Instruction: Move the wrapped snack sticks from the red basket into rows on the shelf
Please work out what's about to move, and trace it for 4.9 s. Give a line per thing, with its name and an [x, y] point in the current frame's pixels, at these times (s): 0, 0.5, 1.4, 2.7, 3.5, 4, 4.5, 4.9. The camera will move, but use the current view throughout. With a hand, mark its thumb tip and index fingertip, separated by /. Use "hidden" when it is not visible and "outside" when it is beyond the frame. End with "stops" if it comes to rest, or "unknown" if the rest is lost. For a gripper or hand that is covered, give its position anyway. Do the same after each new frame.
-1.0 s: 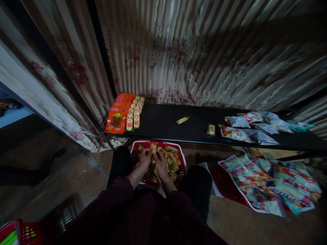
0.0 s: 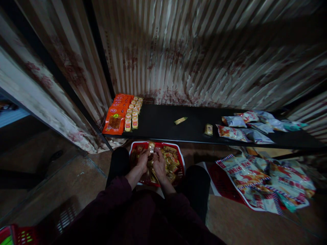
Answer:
small yellow snack packet with red label: [151, 147] [151, 147] [152, 147] [154, 148] [154, 146] [145, 136] [136, 127] [136, 126]
left hand: [151, 151]/[151, 150] [150, 150]/[150, 152] [150, 149]/[150, 152] [152, 155]/[152, 150] [149, 152]/[151, 147] [140, 142]/[141, 137] [132, 134]/[133, 128] [131, 133]/[133, 127]
right hand: [155, 154]/[154, 148] [155, 155]/[154, 150] [155, 157]/[152, 152] [155, 155]/[155, 152] [154, 152]/[155, 149] [145, 141]/[146, 138] [138, 132]/[138, 129] [137, 132]/[137, 128]

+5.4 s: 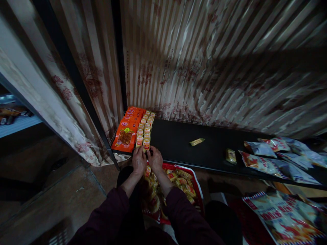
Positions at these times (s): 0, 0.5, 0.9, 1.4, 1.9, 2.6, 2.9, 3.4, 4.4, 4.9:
small yellow snack packet with red label: hidden hidden hidden hidden hidden hidden hidden [165, 199] [162, 192] [162, 189]
left hand: [142, 153]/[145, 146] [142, 152]/[145, 145] [143, 152]/[145, 145] [143, 152]/[145, 145] [144, 154]/[144, 146] [146, 175]/[149, 166] [158, 196]/[162, 188] [165, 208]/[167, 197] [162, 189]/[160, 181] unknown
right hand: [149, 151]/[148, 147] [147, 149]/[150, 141] [147, 148]/[149, 141] [147, 147]/[149, 141] [148, 150]/[151, 144] [156, 160]/[154, 156] [162, 176]/[158, 172] [174, 199]/[169, 192] [170, 197]/[167, 186] [166, 194]/[166, 187]

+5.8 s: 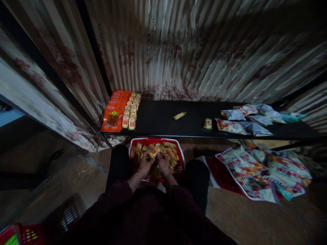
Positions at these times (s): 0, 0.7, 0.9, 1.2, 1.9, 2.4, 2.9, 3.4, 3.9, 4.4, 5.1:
small yellow snack packet with red label: [153, 154] [154, 152] [154, 151] [154, 150] [154, 148] [152, 146] [150, 147] [150, 147] stops
left hand: [154, 159]/[151, 153] [151, 159]/[150, 155] [152, 159]/[150, 154] [152, 157]/[151, 154] [153, 153]/[152, 152] stops
right hand: [158, 154]/[160, 151] [158, 155]/[158, 153] [158, 154]/[158, 151] [157, 154]/[157, 151] [155, 154]/[157, 150] [154, 156]/[153, 151] stops

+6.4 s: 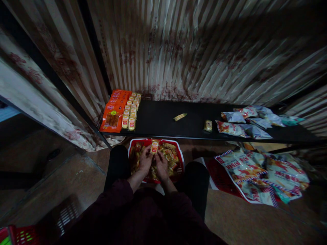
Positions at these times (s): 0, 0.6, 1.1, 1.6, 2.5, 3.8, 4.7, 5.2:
small yellow snack packet with red label: [154, 148] [151, 141] [149, 132] [149, 123] [149, 109] [147, 100] [146, 98] [146, 98]
left hand: [153, 154]/[152, 148] [150, 148]/[150, 142] [147, 138]/[147, 134] [146, 128]/[146, 124] [147, 114]/[147, 111] [147, 103]/[147, 100] stops
right hand: [156, 154]/[156, 150] [153, 148]/[153, 144] [151, 137]/[151, 135] [151, 127]/[151, 125] [150, 113]/[150, 113] [149, 104]/[150, 103] [148, 102]/[148, 99] [148, 102]/[148, 100]

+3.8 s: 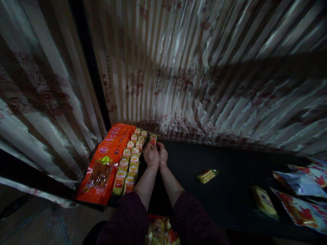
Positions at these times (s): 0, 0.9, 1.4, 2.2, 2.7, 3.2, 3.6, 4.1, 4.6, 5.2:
left hand: [152, 146]/[153, 142] [152, 142]/[152, 138] [152, 142]/[152, 139] [154, 143]/[155, 140] [154, 147]/[155, 143] [156, 161]/[159, 159] [154, 168]/[157, 165] [151, 186]/[155, 180] [150, 216]/[156, 205] outside

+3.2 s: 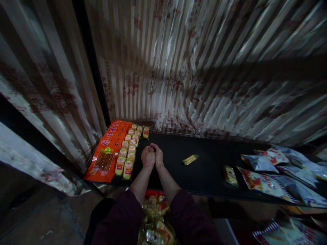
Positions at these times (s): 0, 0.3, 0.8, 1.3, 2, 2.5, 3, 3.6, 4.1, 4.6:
small yellow snack packet with red label: hidden hidden hidden hidden hidden hidden hidden [154, 235] [155, 231] [155, 228]
left hand: [150, 149]/[152, 147] [148, 154]/[150, 153] [145, 167]/[149, 163] [145, 187]/[150, 180] [144, 240]/[150, 224] [142, 244]/[148, 231] [145, 225]/[147, 223] [151, 221]/[149, 218] stops

